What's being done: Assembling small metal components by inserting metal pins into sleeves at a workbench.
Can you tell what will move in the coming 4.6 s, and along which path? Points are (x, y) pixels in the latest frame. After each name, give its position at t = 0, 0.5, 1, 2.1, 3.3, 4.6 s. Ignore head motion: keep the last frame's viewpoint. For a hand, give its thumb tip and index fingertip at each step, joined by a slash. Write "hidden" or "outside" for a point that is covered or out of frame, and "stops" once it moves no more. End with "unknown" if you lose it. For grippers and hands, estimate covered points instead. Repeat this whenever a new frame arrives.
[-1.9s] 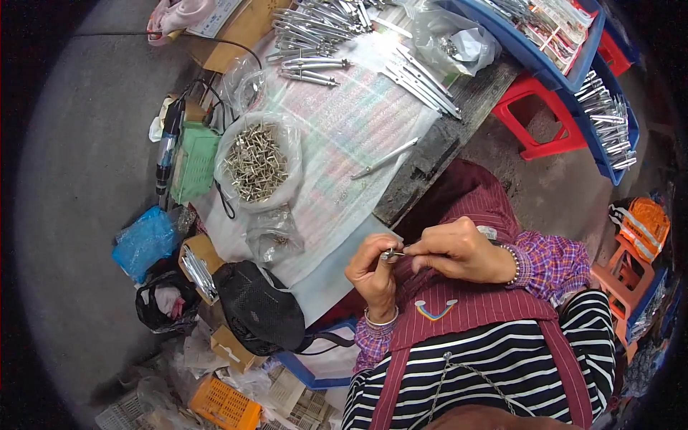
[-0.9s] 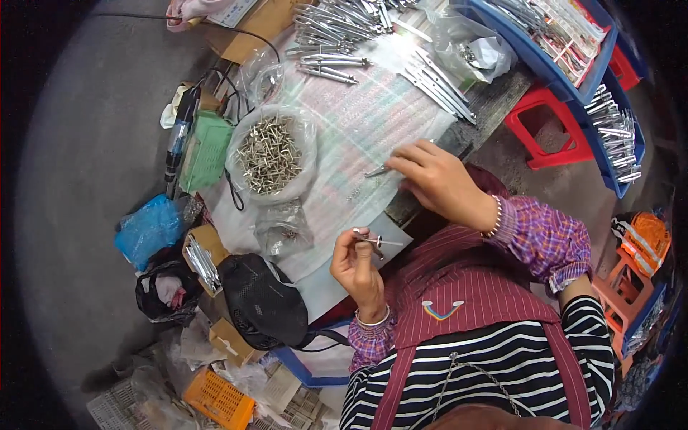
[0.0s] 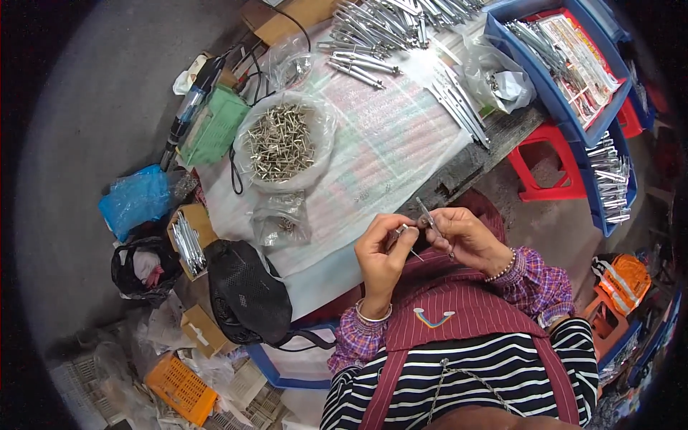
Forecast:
silver metal compass leg: (400, 231) (402, 234) (403, 237) (412, 232) (409, 243) (409, 250)
threaded metal pin with thumbwheel: (411, 250) (412, 252) (413, 247) (426, 228) (425, 237) (419, 235)
left hand: (410, 231)/(410, 226) (414, 232)/(414, 228) (415, 234)/(412, 227) (418, 235)/(412, 222) (416, 244)/(412, 233) (414, 237)/(413, 228)
right hand: (438, 217)/(422, 224) (434, 224)/(425, 228) (432, 223)/(422, 227) (436, 226)/(429, 223) (442, 225)/(435, 219) (443, 228)/(438, 218)

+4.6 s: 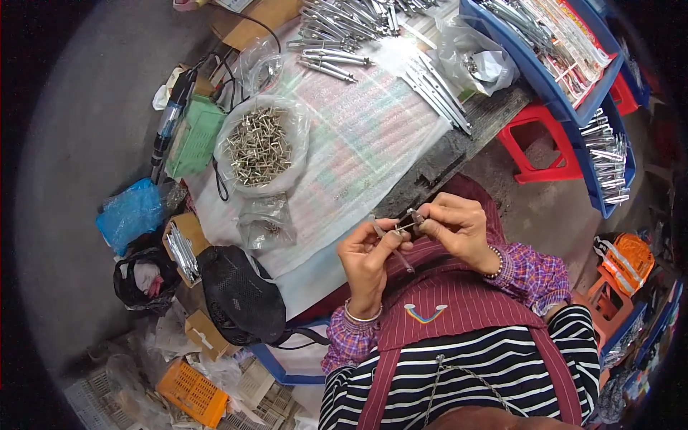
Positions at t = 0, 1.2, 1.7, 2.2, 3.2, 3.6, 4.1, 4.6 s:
silver metal compass leg: (391, 245) (380, 241) (391, 254) (383, 242) (400, 228) (400, 221) stops
silver metal compass leg: (417, 217) (412, 219) (411, 231) (413, 223) (418, 220) (414, 219) (412, 223) (408, 218)
right hand: (425, 220)/(419, 211) (418, 230)/(414, 219) (419, 235)/(415, 224) (418, 235)/(413, 224) (414, 236)/(411, 221) (415, 232)/(413, 217) (415, 236)/(413, 224) (415, 228)/(411, 216)

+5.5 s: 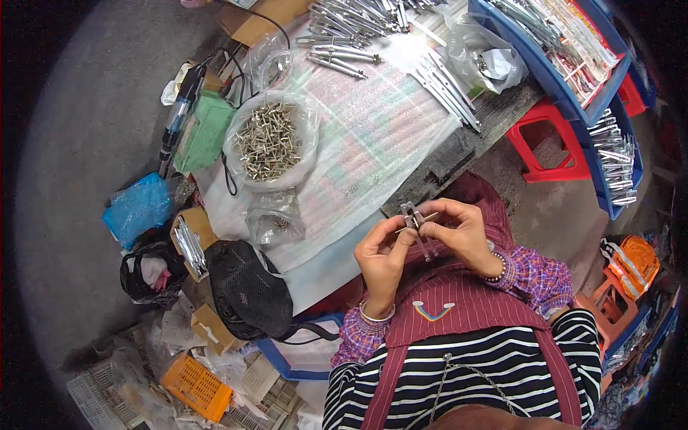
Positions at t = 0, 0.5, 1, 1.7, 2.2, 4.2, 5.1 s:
silver metal compass leg: (414, 230) (415, 234) (407, 225) (400, 228) (400, 228) (380, 239) (390, 223)
silver metal compass leg: (423, 228) (422, 232) (416, 224) (408, 224) (408, 225) (429, 152) (421, 145)
threaded metal pin with thumbwheel: (416, 223) (416, 226) (407, 219) (400, 220) (398, 225) (372, 231) (399, 227)
left hand: (411, 230)/(406, 218) (413, 233)/(408, 226) (404, 226)/(398, 212) (403, 225)/(398, 222) (404, 224)/(403, 228) (368, 233)/(359, 226) (396, 232)/(389, 218)
right hand: (422, 227)/(419, 218) (421, 233)/(422, 225) (418, 232)/(414, 215) (419, 248)/(416, 235) (418, 246)/(415, 238) (437, 159)/(434, 143) (408, 232)/(404, 219)

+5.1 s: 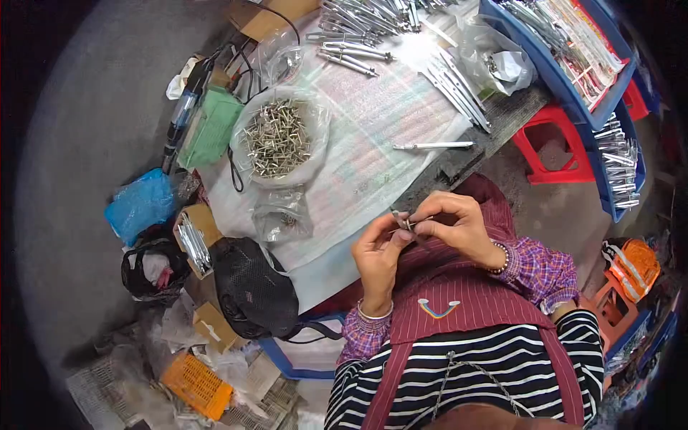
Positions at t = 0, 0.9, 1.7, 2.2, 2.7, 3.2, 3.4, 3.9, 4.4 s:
silver metal compass leg: (401, 221) (404, 234) (424, 219) (315, 286) (313, 287) (305, 290) (301, 292) (295, 296) (291, 297)
threaded metal pin with thumbwheel: (410, 225) (451, 229) (444, 230) (435, 233) (424, 240) (421, 245) stops
left hand: (407, 230)/(399, 216) (392, 231)/(394, 223) (417, 227)/(421, 217) (311, 281)/(307, 270) (306, 282)/(298, 274) (296, 287)/(294, 279) (291, 287)/(291, 279) (284, 292)/(284, 283) (281, 294)/(281, 286)
right hand: (420, 230)/(416, 217) (455, 213)/(449, 218) (443, 220)/(436, 223) (433, 227)/(430, 232) (422, 237)/(421, 241) (418, 241)/(417, 245) (418, 242)/(417, 244) (419, 244)/(415, 246) (417, 247)/(413, 248)

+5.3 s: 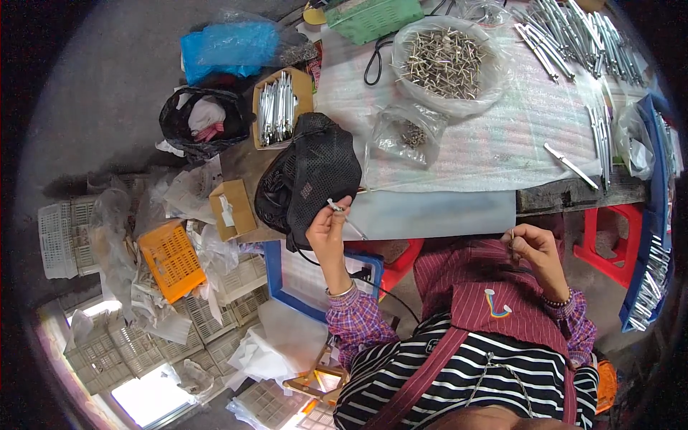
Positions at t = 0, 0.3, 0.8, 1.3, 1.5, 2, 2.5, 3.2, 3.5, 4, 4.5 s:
silver metal compass leg: (347, 219) (359, 226) (492, 228) (498, 229) (499, 229) (501, 231) (502, 230) (503, 231) (504, 226) (505, 227) (506, 237)
threaded metal pin with thumbwheel: (512, 243) (509, 244) (518, 242) (538, 244) (538, 241) (526, 239) (542, 238) (531, 235) (528, 236) (537, 243) (522, 247)
left hand: (340, 209)/(342, 202) (354, 219)/(358, 213) (491, 224)/(492, 219) (501, 227)/(502, 221) (501, 229)/(503, 222) (504, 231)/(505, 224) (506, 230)/(506, 225) (510, 233)/(506, 228) (509, 228)/(507, 222) (509, 229)/(508, 223) (513, 239)/(511, 234)
right hand: (513, 241)/(505, 242) (512, 243)/(504, 244) (516, 249)/(517, 238) (523, 257)/(524, 243) (528, 254)/(527, 239) (523, 252)/(523, 237) (538, 249)/(537, 236) (530, 246)/(527, 236) (529, 245)/(526, 237) (532, 252)/(535, 237) (523, 263)/(526, 250)

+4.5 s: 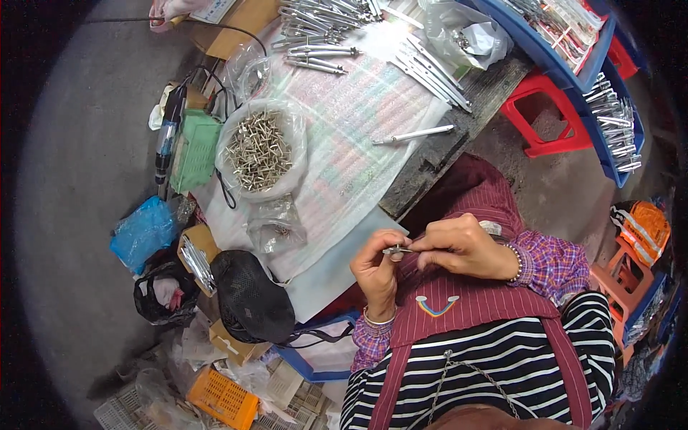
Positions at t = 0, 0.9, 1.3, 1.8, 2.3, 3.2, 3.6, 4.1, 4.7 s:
silver metal compass leg: (394, 250) (399, 254) (392, 241) (414, 223) (398, 242) (393, 254) (385, 242) (375, 247) (382, 257)
threaded metal pin with thumbwheel: (411, 250) (411, 253) (405, 247) (419, 232) (405, 248) (403, 253) (395, 248) (404, 236) (412, 256)
left hand: (401, 248)/(399, 243) (402, 249)/(398, 244) (392, 245)/(393, 239) (409, 235)/(406, 225) (395, 247)/(397, 240) (391, 250)/(390, 246) (388, 246)/(386, 242) (380, 246)/(379, 237) (387, 250)/(389, 246)
right hand: (423, 262)/(417, 250) (430, 264)/(418, 250) (424, 259)/(415, 248) (430, 238)/(427, 231) (417, 255)/(413, 243) (421, 265)/(419, 257) (420, 258)/(405, 245) (412, 243)/(409, 236) (411, 261)/(410, 252)

